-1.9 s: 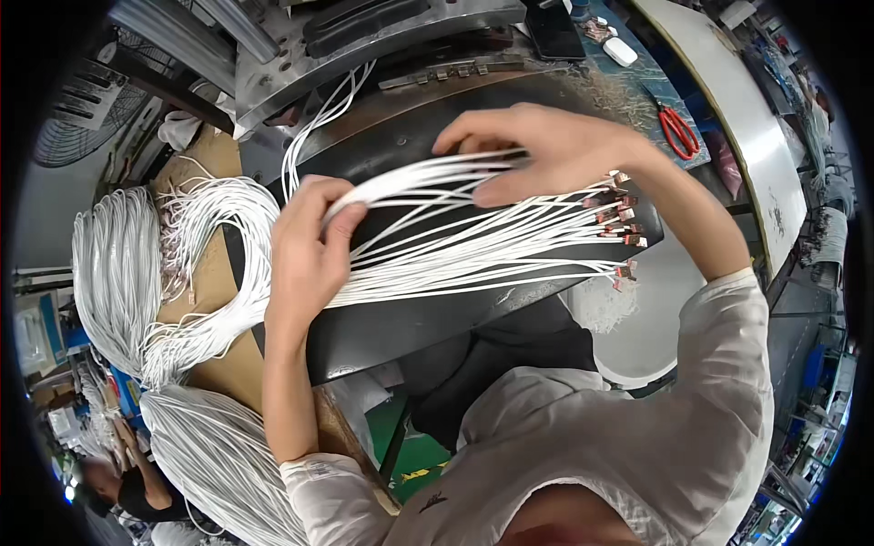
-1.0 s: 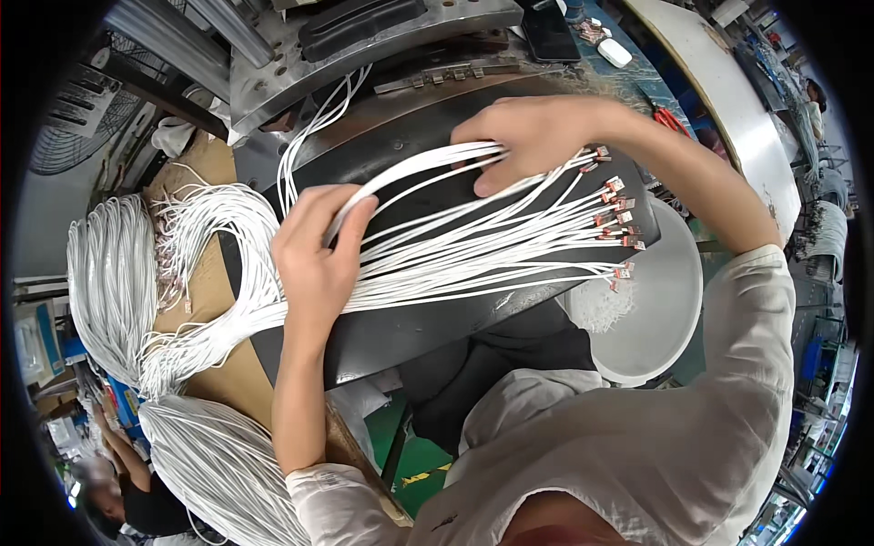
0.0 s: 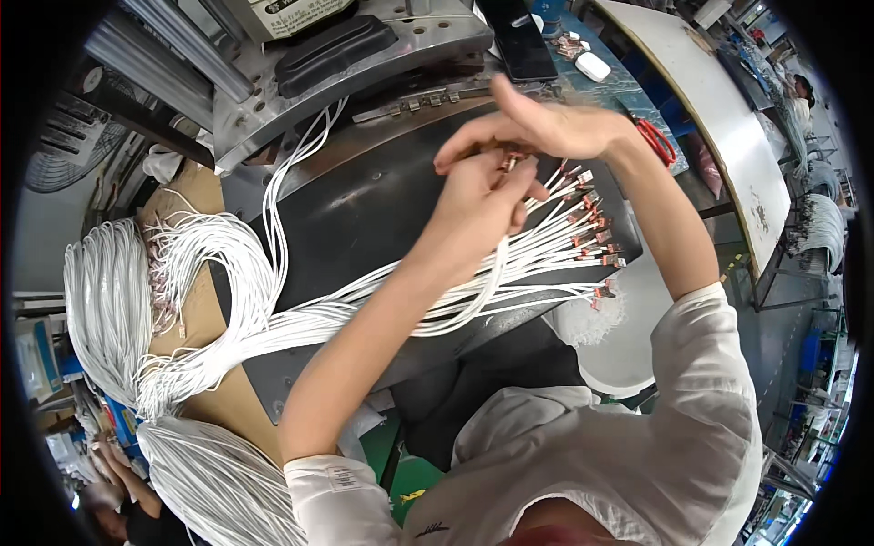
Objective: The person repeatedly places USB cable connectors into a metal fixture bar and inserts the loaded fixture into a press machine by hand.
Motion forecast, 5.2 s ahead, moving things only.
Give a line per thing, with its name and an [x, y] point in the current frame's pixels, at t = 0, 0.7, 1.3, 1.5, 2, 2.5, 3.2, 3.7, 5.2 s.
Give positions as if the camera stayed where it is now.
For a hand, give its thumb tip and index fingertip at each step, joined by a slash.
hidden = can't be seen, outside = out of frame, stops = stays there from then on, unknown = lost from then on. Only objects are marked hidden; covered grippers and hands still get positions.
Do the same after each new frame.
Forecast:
metal fixture bar: [423, 102] [424, 121] [420, 127] [426, 126] [443, 111] [439, 148] [443, 155] [443, 155] hidden
bunch of four white USB cables: [489, 280] [461, 291] [466, 293] [467, 293] [463, 295] [477, 297] [484, 271] [484, 271] [359, 81]
left hand: [535, 163]/[543, 172] [462, 188]/[456, 182] [468, 184]/[457, 184] [460, 181]/[456, 185] [442, 178]/[452, 192] [454, 182]/[468, 195] [395, 167]/[380, 158] [370, 102]/[365, 82] [394, 95]/[384, 108]
right hand: [484, 109]/[457, 136] [449, 128]/[450, 145] [452, 129]/[448, 153] [454, 131]/[450, 154] [466, 148]/[457, 139] [469, 177]/[455, 154] [450, 126]/[437, 110] [402, 41]/[399, 26] [414, 29]/[412, 13]

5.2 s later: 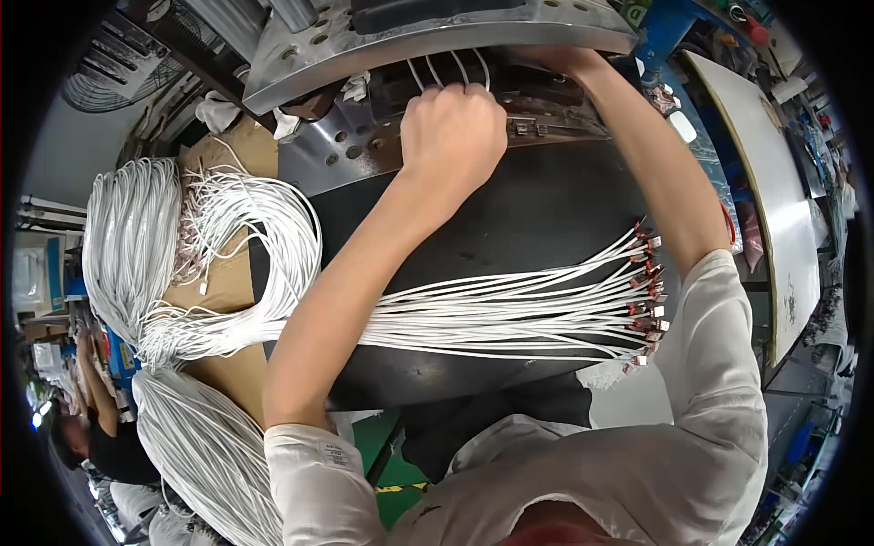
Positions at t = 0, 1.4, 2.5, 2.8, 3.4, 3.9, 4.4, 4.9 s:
large bundle of white USB cables: [485, 317] [485, 317] [485, 317] [485, 317] [536, 319] [550, 330] stops
bunch of four white USB cables: [451, 79] [438, 208] [438, 208] [444, 160] [367, 183] stops
bunch of four white USB cables: hidden hidden hidden hidden hidden [489, 220] [632, 239] [493, 354]
left hand: [487, 105]/[473, 116] [395, 437]/[413, 404] [485, 289]/[472, 242] [438, 218]/[428, 185] [451, 310]/[453, 291] [412, 236]/[413, 230] [647, 259]/[641, 268] [530, 235]/[538, 234]
right hand: [510, 37]/[510, 20] [577, 397]/[559, 386] [710, 494]/[648, 533] [699, 520]/outside [508, 482]/outside [584, 249]/[579, 231] [654, 186]/[636, 177] [527, 145]/[530, 108]

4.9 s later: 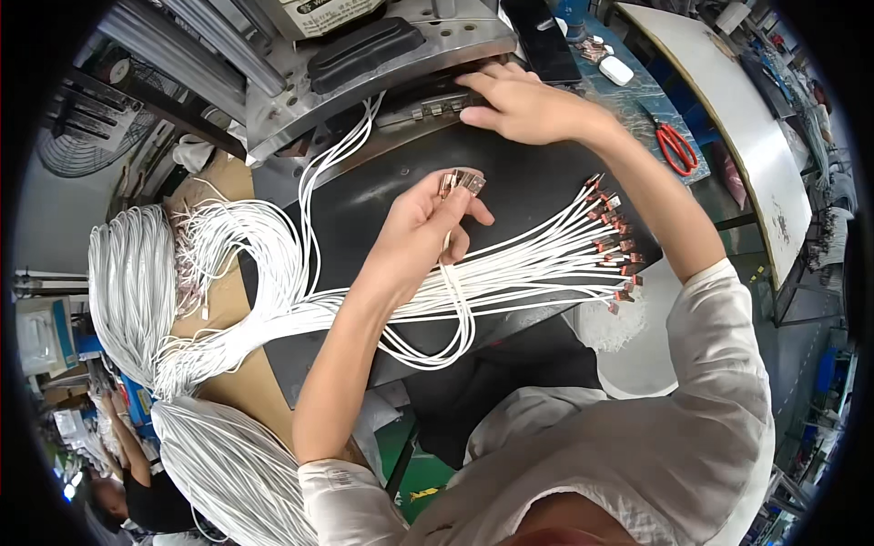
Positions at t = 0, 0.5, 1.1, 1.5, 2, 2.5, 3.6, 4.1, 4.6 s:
metal fixture bar: [434, 109] [442, 124] [439, 135] [438, 149] [448, 159] [458, 172] [482, 155] [482, 155] [435, 126]
bunch of four white USB cables: [462, 307] [482, 294] [489, 288] [489, 287] [495, 288] [498, 293] [507, 248] [507, 248] [472, 172]
translucent plastic sprue: hidden hidden hidden hidden hidden hidden [421, 84] [604, 175] hidden
left hand: [475, 194]/[485, 193] [488, 196]/[483, 188] [486, 189]/[484, 184] [476, 183]/[477, 185] [483, 185]/[483, 197] [475, 181]/[478, 214] [386, 186]/[381, 198] [384, 250]/[363, 221] [544, 214]/[500, 205]
right hand: [461, 120]/[460, 88] [476, 141]/[485, 157] [475, 148]/[467, 157] [475, 161]/[465, 163] [486, 181]/[471, 162] [496, 187]/[480, 166] [475, 64]/[472, 51] [545, 130]/[539, 120] [485, 115]/[472, 120]

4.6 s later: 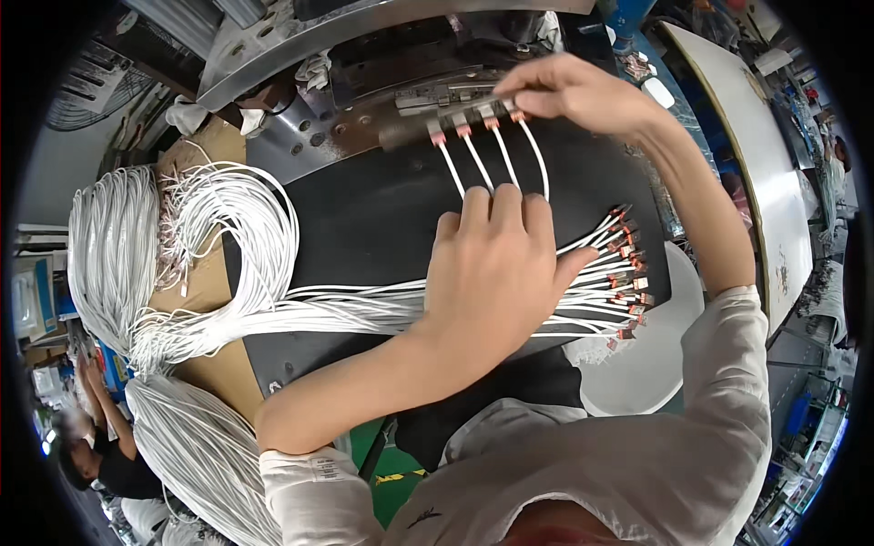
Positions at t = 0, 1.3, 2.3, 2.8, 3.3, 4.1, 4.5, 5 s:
large bundle of white USB cables: [403, 308] [403, 308] [403, 308] [403, 308] [452, 309] [502, 307] stops
bunch of four white USB cables: [492, 177] [411, 181] [411, 181] [352, 133] [292, 157] stops
bunch of four white USB cables: hidden hidden hidden hidden hidden [456, 220] [561, 213] [473, 295]
left hand: [564, 238]/[518, 219] [408, 441]/[438, 412] [459, 485]/[476, 436] [373, 184]/[359, 159] [414, 321]/[414, 283] [396, 250]/[390, 235] [536, 260]/[547, 268] [498, 195]/[507, 194]
right hand: [514, 114]/[497, 115] [561, 415]/[538, 393] [568, 352]/[526, 343] [517, 467]/[479, 464] [539, 274]/[498, 218] [541, 229]/[544, 217] [639, 146]/[612, 154] [505, 108]/[500, 70]

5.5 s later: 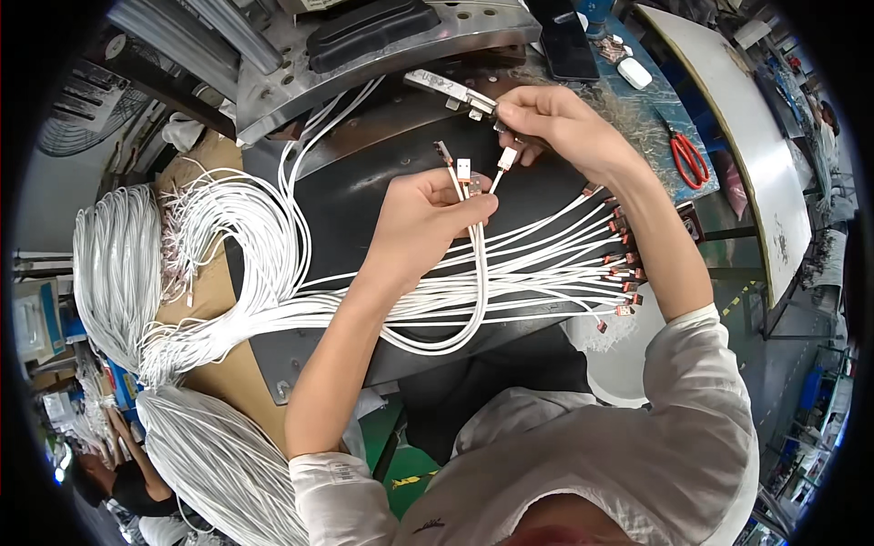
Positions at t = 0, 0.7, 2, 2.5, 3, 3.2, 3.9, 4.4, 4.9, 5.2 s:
metal fixture bar: [467, 97] [452, 132] [468, 130] [462, 156] [463, 137] [463, 137] [463, 137] [450, 147] hidden hidden
bunch of four white USB cables: [481, 287] [477, 285] [493, 284] [495, 274] [499, 237] [499, 237] [499, 237] [491, 189] [382, 186] [398, 181]
left hand: [491, 197]/[486, 182] [479, 195]/[473, 196] [491, 223]/[482, 211] [489, 207]/[484, 193] [392, 81]/[392, 58] [397, 83]/[392, 70] [362, 212]/[346, 191] [526, 228]/[503, 207] [405, 76]/[393, 91] [414, 73]/[398, 86]
right hand: [499, 112]/[496, 127] [488, 132]/[479, 143] [495, 164]/[486, 137] [499, 180]/[483, 159] [442, 22]/[439, 16] [423, 13]/[427, 2] [523, 103]/[519, 99] [521, 134]/[505, 120] [434, 7]/[432, 1] [454, 2]/outside

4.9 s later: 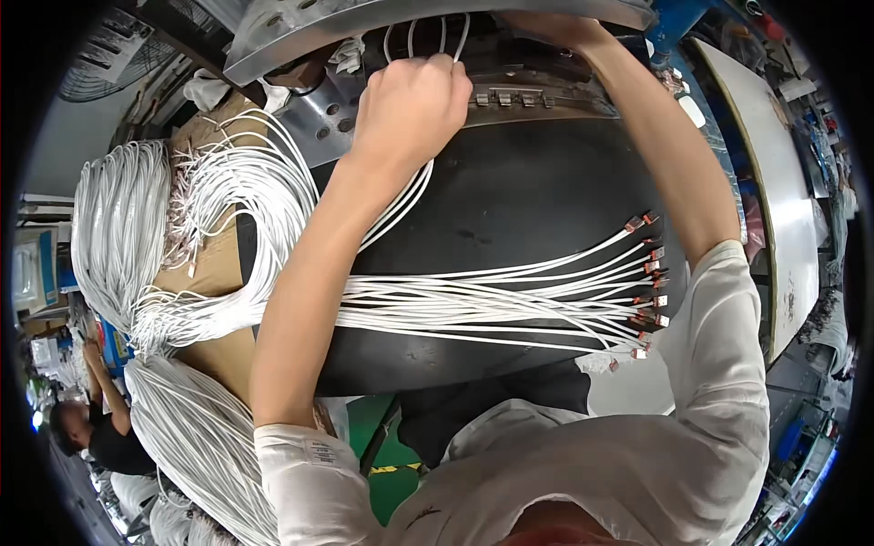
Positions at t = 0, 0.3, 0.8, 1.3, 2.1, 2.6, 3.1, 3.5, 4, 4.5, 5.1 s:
large bundle of white USB cables: [471, 306] [471, 306] [471, 306] [471, 306] [471, 306] [471, 306] [471, 306] [471, 306] [447, 296] [478, 246] [513, 257]
bunch of four white USB cables: [414, 184] [430, 181] [442, 165] [437, 160] [439, 160] [430, 169] stops
left hand: [459, 70]/[441, 84] [467, 69]/[446, 79] [455, 59]/[429, 41] [423, 44]/[415, 25] [443, 48]/[435, 30] [531, 304]/[513, 215] [369, 383]/[363, 367] [368, 380]/[370, 367] [279, 311]/[234, 282] [415, 278]/[393, 218] [420, 263]/[426, 232]
right hand: [492, 2]/outside [513, 0]/outside [489, 41]/[489, 31] [457, 25]/[461, 50] outside [609, 334]/[565, 277] [595, 348]/[578, 327] [595, 343]/[569, 329] [595, 328]/[575, 250] [620, 272]/[616, 220] [643, 241]/[626, 205]

